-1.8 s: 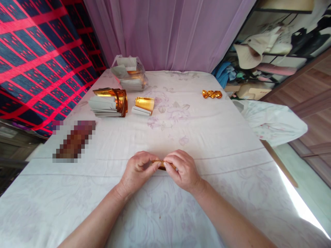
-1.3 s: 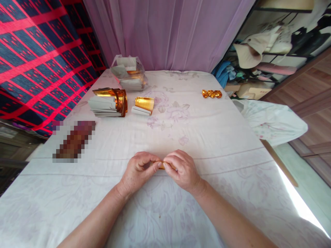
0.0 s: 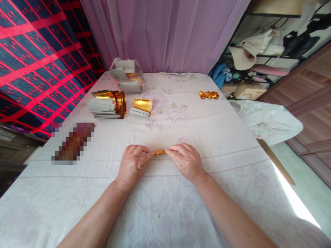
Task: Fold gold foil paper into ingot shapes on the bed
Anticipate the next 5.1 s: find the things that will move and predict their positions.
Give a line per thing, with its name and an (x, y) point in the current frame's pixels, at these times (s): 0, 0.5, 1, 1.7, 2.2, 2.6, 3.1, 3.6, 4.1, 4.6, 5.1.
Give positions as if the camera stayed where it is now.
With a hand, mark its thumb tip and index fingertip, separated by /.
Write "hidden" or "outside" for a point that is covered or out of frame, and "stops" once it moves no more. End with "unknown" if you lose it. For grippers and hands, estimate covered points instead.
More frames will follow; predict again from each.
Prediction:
gold foil paper piece: (160, 152) (160, 159) (161, 158) (160, 159) (161, 159) (163, 159) (163, 158) (162, 161) (159, 159) stops
left hand: (150, 155)/(156, 152) (153, 165)/(158, 161) (156, 162)/(155, 162) (151, 163)/(155, 161) (155, 162)/(153, 160) (153, 161)/(154, 161) (151, 157)/(153, 158) (161, 172)/(164, 168) (156, 173)/(160, 168) (157, 181)/(161, 171) (154, 179)/(158, 172)
right hand: (171, 152)/(165, 152) (171, 159)/(166, 161) (161, 160)/(167, 160) (171, 159)/(168, 159) (172, 159)/(167, 158) (178, 155)/(171, 155) (176, 158)/(166, 157) (172, 162)/(166, 164) (168, 164)/(165, 168) (169, 164)/(164, 167) (164, 168)/(162, 171)

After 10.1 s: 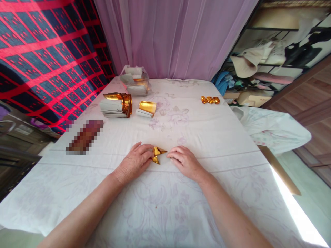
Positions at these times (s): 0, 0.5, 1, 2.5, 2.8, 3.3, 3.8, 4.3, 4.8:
left hand: (149, 158)/(154, 158) (156, 167)/(160, 154) (155, 161)/(160, 152) (151, 168)/(155, 164) (151, 171)/(158, 163) stops
right hand: (172, 158)/(166, 158) (166, 166)/(162, 165) (172, 159)/(164, 152) (160, 163)/(158, 165) (160, 160)/(159, 163) (160, 160)/(159, 162) (164, 160)/(159, 161) stops

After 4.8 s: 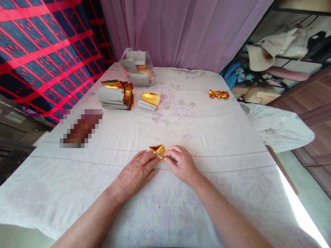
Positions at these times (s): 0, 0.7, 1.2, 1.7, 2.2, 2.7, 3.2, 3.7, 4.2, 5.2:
left hand: (156, 170)/(161, 160) (156, 170)/(162, 160) (156, 170)/(162, 160) (155, 171)/(163, 161) (153, 170)/(160, 163) (151, 171)/(156, 164) (149, 171)/(153, 165) (148, 170)/(153, 165) (149, 165)/(154, 153) (151, 164)/(155, 154)

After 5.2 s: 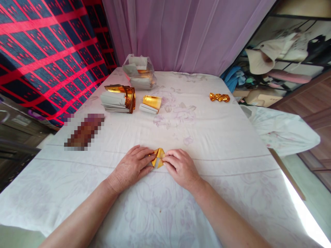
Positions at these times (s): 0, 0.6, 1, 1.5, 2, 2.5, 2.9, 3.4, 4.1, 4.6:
left hand: (152, 167)/(157, 157) (154, 164)/(156, 160) (152, 160)/(155, 157) (154, 160)/(153, 158) (152, 158)/(149, 158) (151, 155)/(148, 156) (151, 156)/(148, 156) (150, 155)/(157, 151) (153, 155)/(157, 150) (150, 152)/(155, 148)
right hand: (165, 161)/(162, 163) (166, 164)/(162, 162) (166, 162)/(160, 162) (166, 160)/(162, 160) (166, 157)/(164, 160) (165, 156)/(167, 159) (166, 155)/(166, 154) (166, 156)/(160, 153) (162, 154)/(160, 153) (164, 152)/(159, 151)

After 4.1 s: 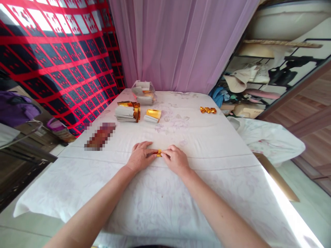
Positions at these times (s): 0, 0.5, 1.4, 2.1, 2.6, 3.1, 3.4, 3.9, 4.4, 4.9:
left hand: (155, 154)/(158, 151) (153, 152)/(157, 150) (150, 155)/(151, 151) (150, 155)/(152, 149) (150, 157)/(160, 152) (150, 156)/(160, 151) (151, 156)/(160, 151) (151, 155)/(160, 151) (149, 155)/(152, 150) (148, 155)/(151, 150)
right hand: (163, 154)/(161, 154) (164, 153)/(160, 152) (161, 149)/(159, 149) (160, 150)/(159, 150) (168, 153)/(162, 152) (167, 155)/(162, 154) (172, 159)/(165, 156) (166, 157)/(160, 158) (160, 155)/(161, 155) (162, 153)/(161, 154)

